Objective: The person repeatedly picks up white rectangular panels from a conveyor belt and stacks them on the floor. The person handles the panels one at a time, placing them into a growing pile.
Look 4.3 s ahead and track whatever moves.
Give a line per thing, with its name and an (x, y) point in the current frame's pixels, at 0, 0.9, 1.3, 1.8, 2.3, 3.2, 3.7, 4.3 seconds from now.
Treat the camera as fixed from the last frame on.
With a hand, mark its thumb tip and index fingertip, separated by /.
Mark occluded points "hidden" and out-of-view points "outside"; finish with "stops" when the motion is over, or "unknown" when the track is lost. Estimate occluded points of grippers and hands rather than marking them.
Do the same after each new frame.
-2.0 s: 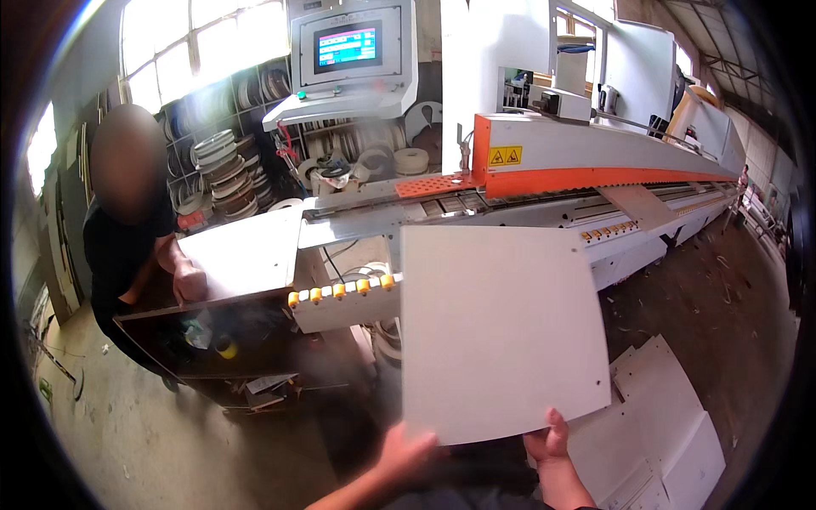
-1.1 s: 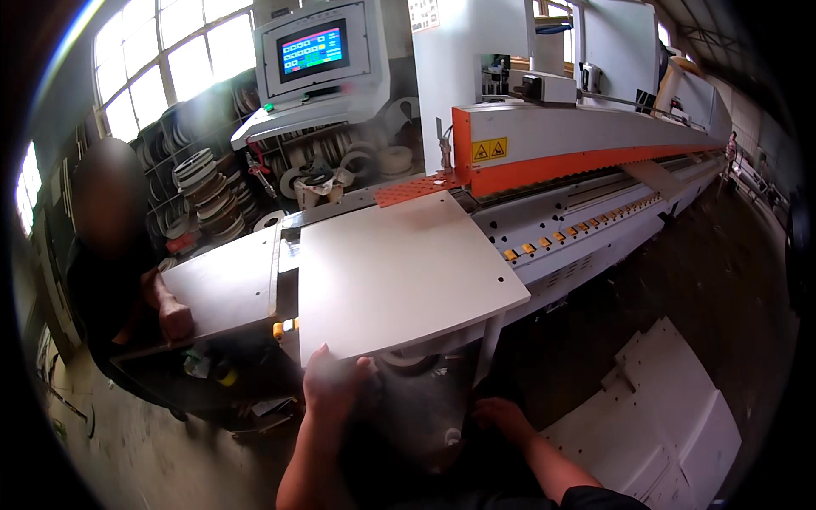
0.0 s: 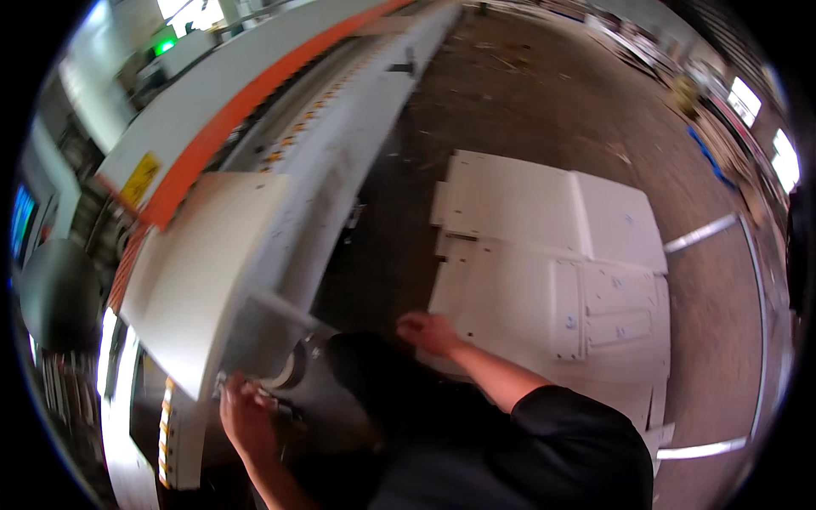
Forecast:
white square panel with label: (615, 223) (542, 210) (513, 206) (530, 242) (269, 409) (116, 494) hidden (87, 370)
left hand: (232, 393)/(243, 378) (394, 425)/(391, 422) (382, 420)/(380, 414) (387, 423)/(384, 417) (399, 455)/(403, 447) (200, 478)/(204, 467) (200, 439)/(221, 435) (213, 361)/(229, 357)
right hand: (410, 327)/(410, 322) (585, 248)/(595, 243) (553, 263)/(561, 256) (551, 282)/(543, 276) (429, 361)/(407, 334) (257, 362)/(252, 361) (367, 383)/(363, 376) (365, 392)/(361, 383)

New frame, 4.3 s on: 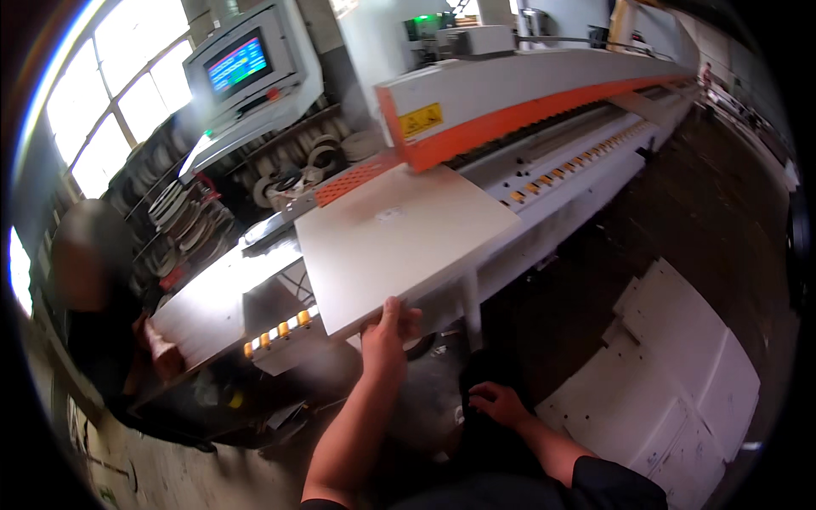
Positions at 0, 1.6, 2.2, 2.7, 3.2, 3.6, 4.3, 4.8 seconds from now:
white square panel with label: (402, 240) (553, 159) stops
white square panel with label: hidden hidden hidden (652, 374) (550, 320) (328, 365) (260, 314) (365, 239)
left hand: (389, 298)/(402, 304) (447, 436)/(444, 431) (448, 430)/(445, 426) (448, 434)/(445, 430) (470, 445)/(484, 427) (343, 431)/(355, 419) (322, 352)/(343, 350) (346, 319)/(364, 324)
right hand: (472, 400)/(472, 391) (657, 364)/(674, 361) (642, 378)/(651, 377) (653, 403)/(648, 396) (602, 388)/(587, 371) (454, 378)/(443, 352) (467, 395)/(468, 385) (468, 408)/(469, 398)

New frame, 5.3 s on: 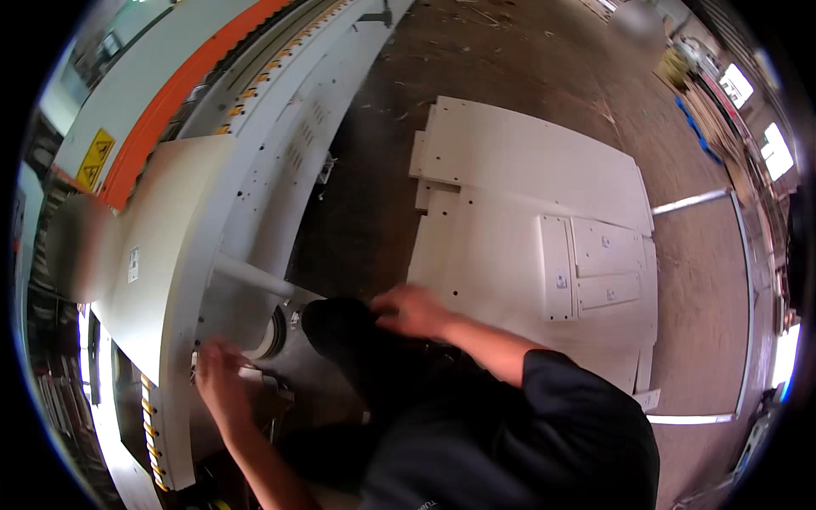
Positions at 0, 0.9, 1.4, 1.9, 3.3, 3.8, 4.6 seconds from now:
narrow white grooved panel: (556, 268) (423, 284) (318, 433) (134, 440) (94, 332) (105, 253) hidden
left hand: (210, 349)/(219, 339) (366, 393)/(359, 386) (327, 436)/(309, 419) (202, 458)/(160, 449) (130, 387)/(113, 374) (133, 311)/(116, 300) (317, 383)/(312, 368)
right hand: (391, 319)/(385, 300) (440, 299)/(440, 263) (356, 417)/(317, 410) (356, 303)/(348, 276) (366, 381)/(357, 369) (364, 378)/(355, 367) (582, 264)/(596, 253)

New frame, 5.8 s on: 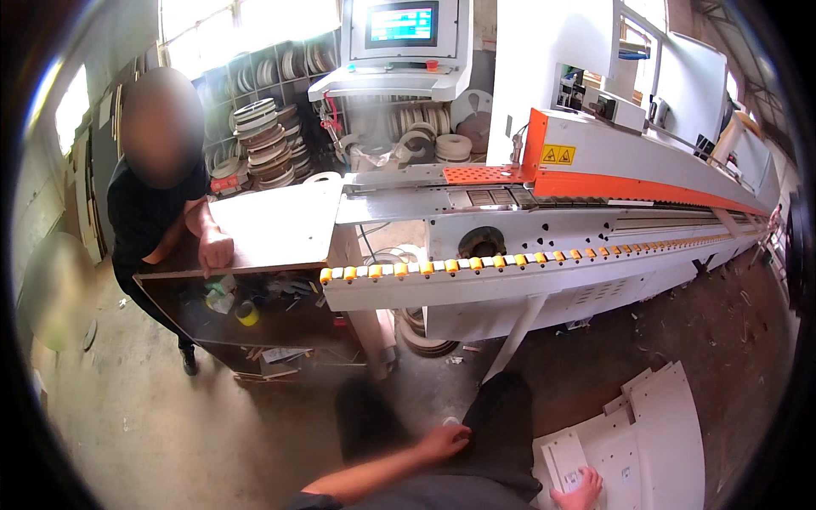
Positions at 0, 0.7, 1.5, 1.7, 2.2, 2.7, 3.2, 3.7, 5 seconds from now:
narrow white grooved panel: (569, 469) (494, 393) (429, 197) (428, 198) (431, 195) (470, 194) (533, 196) stops
small white rectangular panel: (621, 474) (621, 474) (610, 474) (600, 465) (588, 441) (579, 447) (573, 444) (544, 381) (461, 198)
left hand: (467, 442)/(470, 430) (431, 403)/(451, 380) (396, 212)/(396, 204) (391, 211)/(392, 205) (386, 239)/(386, 213) (426, 237)/(422, 207) (505, 289)/(521, 264) (497, 372)/(514, 368) (378, 219)/(375, 210)
right hand: (553, 492)/(591, 467) (550, 422)/(574, 398) (599, 493)/(636, 466) (584, 483)/(623, 457) (574, 476)/(616, 447) (557, 484)/(599, 461) (550, 478)/(587, 459) (517, 450)/(558, 402) (483, 434)/(496, 413)

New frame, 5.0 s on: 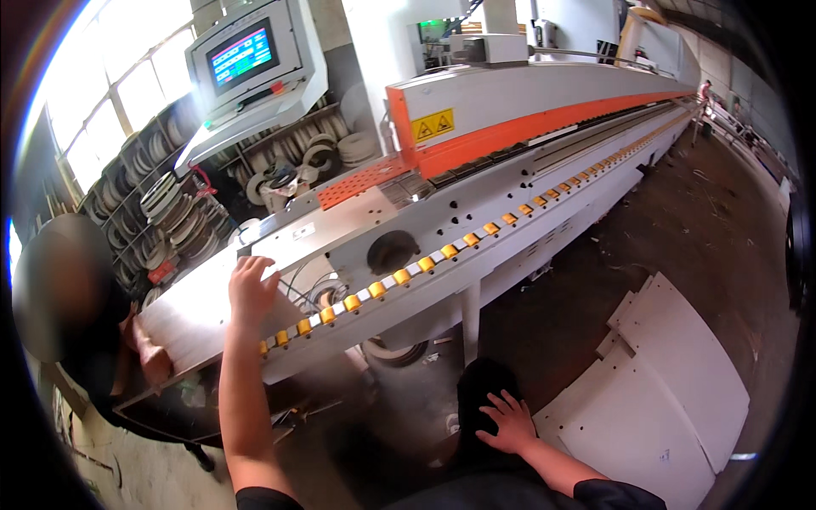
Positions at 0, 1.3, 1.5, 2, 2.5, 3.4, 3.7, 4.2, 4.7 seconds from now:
small white rectangular panel: (325, 232) (327, 233) (333, 227) (379, 206) (505, 167) (505, 167) (505, 167) (505, 167) hidden
long white panel with drilled holes: (689, 357) (689, 357) (689, 357) (689, 357) (689, 357) (640, 339) (608, 362) (626, 402) (622, 409)
left hand: (275, 273)/(270, 265) (278, 311)/(282, 276) (283, 308)/(286, 274) (338, 272)/(337, 240) (399, 358)/(411, 340) (462, 441)/(461, 432) (527, 384)/(521, 368) (532, 385)/(525, 388) (499, 407)/(501, 399)
right hand: (480, 434)/(485, 408) (485, 426)/(488, 410) (482, 425)/(485, 410) (477, 427)/(480, 411) (617, 369)/(639, 352) (637, 397)/(657, 392) (604, 409)/(626, 403) (610, 454)/(600, 469) (652, 480)/(644, 473)

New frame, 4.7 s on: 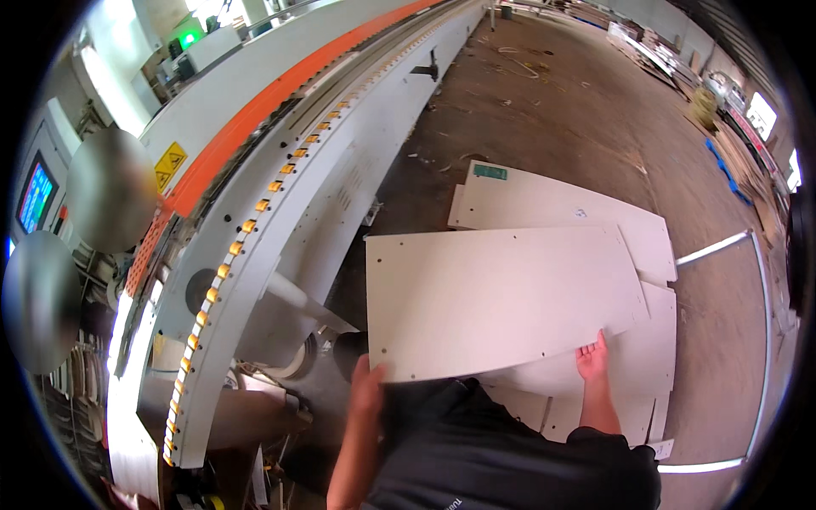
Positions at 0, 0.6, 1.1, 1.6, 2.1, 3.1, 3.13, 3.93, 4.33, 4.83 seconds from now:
long white panel with drilled holes: (504, 300) (362, 347) (213, 418) (170, 434) (164, 432) (140, 415) (142, 412) (173, 338) (199, 289) (199, 289)
left hand: (384, 364)/(382, 355) (313, 474)/(307, 446) outside outside outside (184, 499)/(202, 497) (185, 498)/(204, 496) (199, 409)/(227, 403) (250, 375)/(275, 367) (375, 411)/(382, 412)
right hand: (602, 331)/(589, 329) (561, 316)/(541, 306) (420, 309)/(390, 303) (307, 373)/(293, 372) (321, 329)/(319, 337) (248, 287)/(262, 303) (250, 284)/(262, 300) (415, 312)/(419, 304) (461, 318)/(469, 311) (468, 316)/(470, 305)

